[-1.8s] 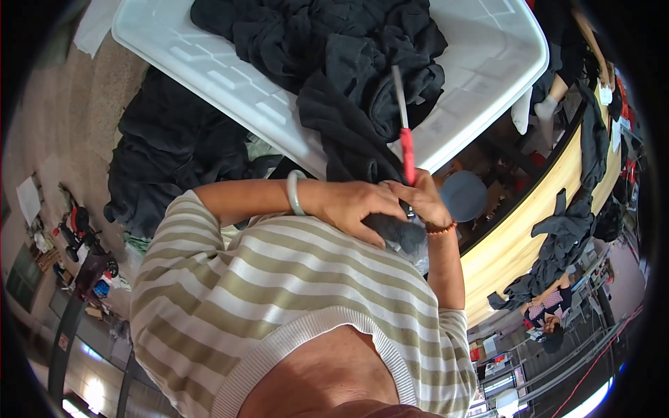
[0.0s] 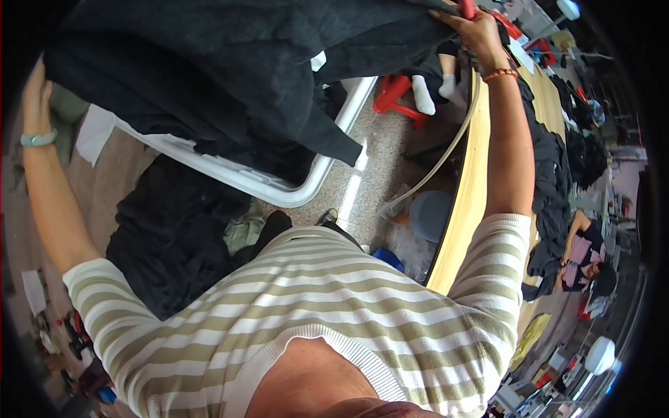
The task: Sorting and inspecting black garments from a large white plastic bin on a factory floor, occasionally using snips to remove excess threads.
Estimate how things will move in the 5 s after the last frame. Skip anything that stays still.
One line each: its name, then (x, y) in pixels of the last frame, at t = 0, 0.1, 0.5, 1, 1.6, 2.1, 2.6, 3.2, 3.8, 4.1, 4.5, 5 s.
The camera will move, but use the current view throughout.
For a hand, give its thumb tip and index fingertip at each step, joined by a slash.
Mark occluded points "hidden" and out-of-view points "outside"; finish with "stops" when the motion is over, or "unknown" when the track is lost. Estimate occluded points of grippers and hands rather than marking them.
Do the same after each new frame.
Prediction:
red air blow gun: (467, 8) (462, 10) outside (261, 91) (295, 53) (218, 156) (235, 198) (253, 188) (239, 181) (308, 200) (295, 179) (263, 162)
black buttoned garment: (240, 63) (237, 50) (261, 67) (219, 144) (211, 144) (175, 158) (189, 172) (202, 161) (212, 160) (213, 170) (194, 158) (183, 155)
right hand: (433, 14)/(440, 6) (431, 17)/(437, 5) outside/(441, 1) (265, 120)/(269, 108) (289, 86)/(296, 75) (231, 170)/(233, 158) (245, 205)/(247, 191) (266, 194)/(258, 181) (250, 187)/(247, 174) (319, 205)/(315, 193) (303, 187)/(296, 175) (275, 166)/(270, 156)

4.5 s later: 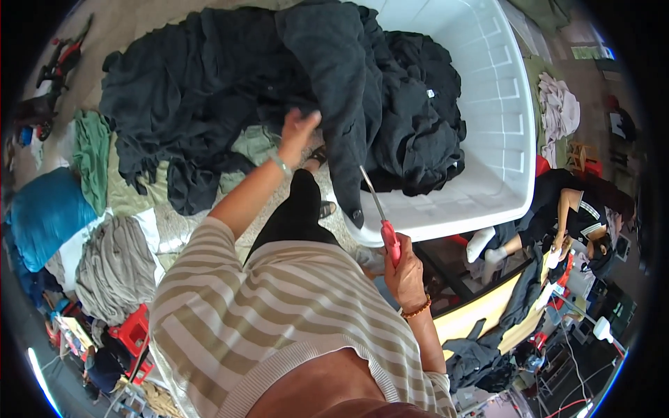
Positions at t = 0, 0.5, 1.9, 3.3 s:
red air blow gun: (390, 238) (389, 195) (449, 276) (381, 160)
black buttoned garment: hidden hidden (405, 125) (467, 96)
left hand: (317, 117)/(303, 113) (318, 18)/(317, 14) (400, 159)/(411, 145) (449, 35)/(465, 42)
right hand: (387, 251)/(393, 237) (393, 213)/(399, 201) (440, 280)/(439, 279) (387, 186)/(393, 176)

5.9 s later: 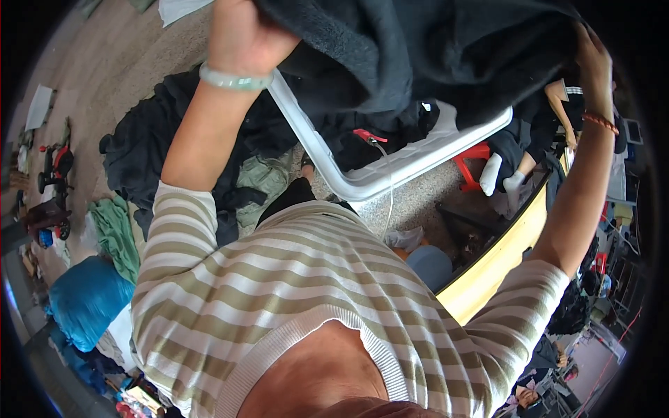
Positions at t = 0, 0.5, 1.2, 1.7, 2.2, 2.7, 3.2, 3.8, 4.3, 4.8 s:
black buttoned garment: (418, 52) (288, 95) (295, 94) (300, 90) (300, 94) (303, 94) (300, 94) (301, 91) (300, 92) (299, 101)
left hand: outside (246, 110)/(227, 99) (256, 111)/(268, 96) (293, 143)/(301, 120) (286, 134)/(287, 128) (289, 135)/(291, 129) (279, 142)/(276, 141) (282, 137)/(281, 134) (280, 138)/(278, 135) (260, 105)/(267, 91)

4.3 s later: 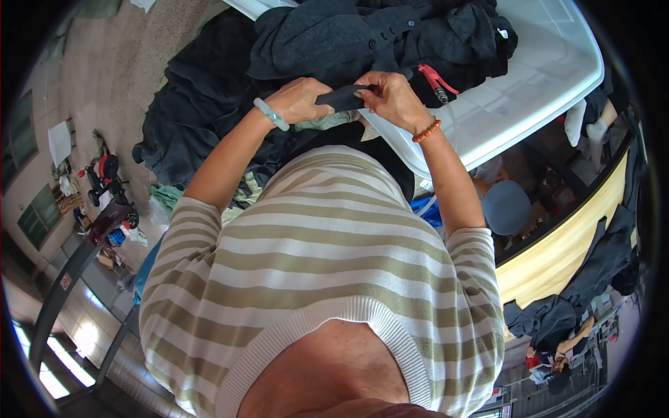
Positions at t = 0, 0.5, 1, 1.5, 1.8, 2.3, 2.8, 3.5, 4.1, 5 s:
black buttoned garment: (334, 44) (337, 51) (322, 51) (325, 49) (327, 52) (320, 53) (324, 50) (341, 35) (359, 37) (335, 39)
left hand: (329, 112)/(324, 105) (286, 70)/(287, 51) (247, 93)/(257, 80) (333, 96)/(328, 79) (319, 102)/(316, 101) (332, 105)/(330, 101) (337, 110)/(335, 105) (356, 42)/(345, 35) (326, 68)/(326, 66) (315, 82)/(321, 76)
right hand: (359, 95)/(357, 91) (382, 81)/(380, 77) (371, 88)/(368, 82) (374, 88)/(372, 82) (376, 86)/(374, 79) (394, 86)/(387, 73) (348, 113)/(342, 107) (362, 98)/(363, 89) (338, 85)/(341, 74) (341, 91)/(334, 77)

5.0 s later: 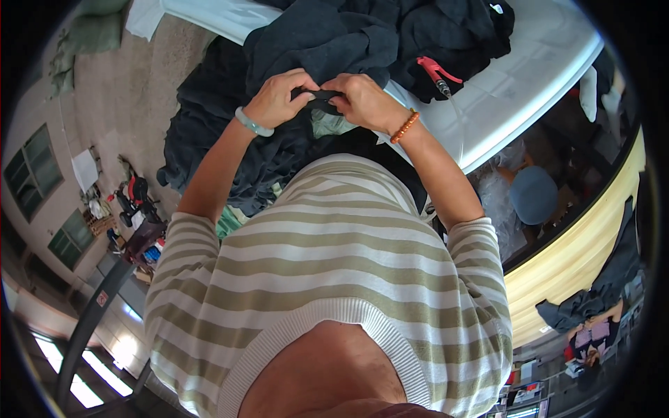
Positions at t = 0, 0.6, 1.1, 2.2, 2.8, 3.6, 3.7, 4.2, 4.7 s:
black buttoned garment: (319, 50) (309, 62) (298, 71) (341, 48) (317, 46) (332, 47) (332, 50) (316, 50) (326, 63)
left hand: (308, 97)/(314, 89) (290, 119)/(285, 121) (238, 130)/(236, 131) (347, 81)/(347, 79) (351, 97)/(357, 89) (327, 84)/(322, 82) (297, 81)/(288, 82) (368, 83)/(369, 78) (344, 52)/(345, 41)
right hand: (335, 101)/(325, 89) (363, 96)/(360, 92) (374, 100)/(376, 91) (355, 95)/(359, 85) (358, 99)/(365, 91) (337, 102)/(348, 97) (339, 112)/(347, 103) (366, 123)/(369, 122) (379, 118)/(379, 109)

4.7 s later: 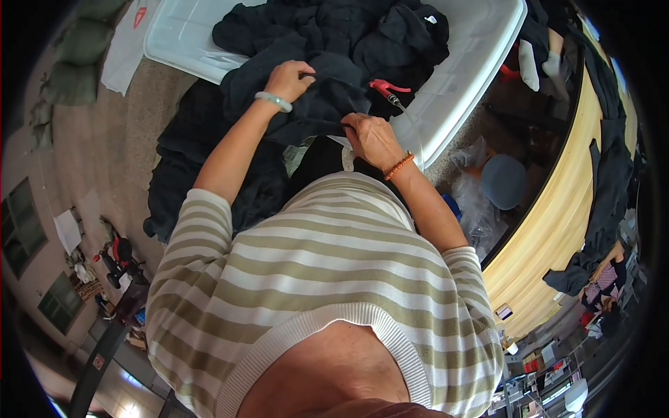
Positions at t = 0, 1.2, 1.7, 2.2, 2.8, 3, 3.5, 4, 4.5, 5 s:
black buttoned garment: (298, 92) (298, 77) (289, 76) (291, 79) (291, 95) (289, 90) (289, 90) (286, 88) (301, 77) (293, 72)
left hand: (311, 82)/(311, 73) (313, 104)/(309, 99) (328, 106)/(328, 108) (324, 117)/(327, 111) (285, 125)/(280, 120) (327, 122)/(331, 114) (304, 85)/(310, 76) (328, 113)/(325, 111) (310, 99)/(312, 95) (323, 101)/(324, 98)
right hand: (348, 131)/(347, 123) (333, 121)/(333, 113) (337, 119)/(335, 104) (339, 125)/(338, 117) (347, 143)/(347, 139) (350, 141)/(345, 135) (343, 144)/(336, 139) (348, 127)/(346, 125) (343, 120)/(343, 116) (344, 121)/(341, 115)

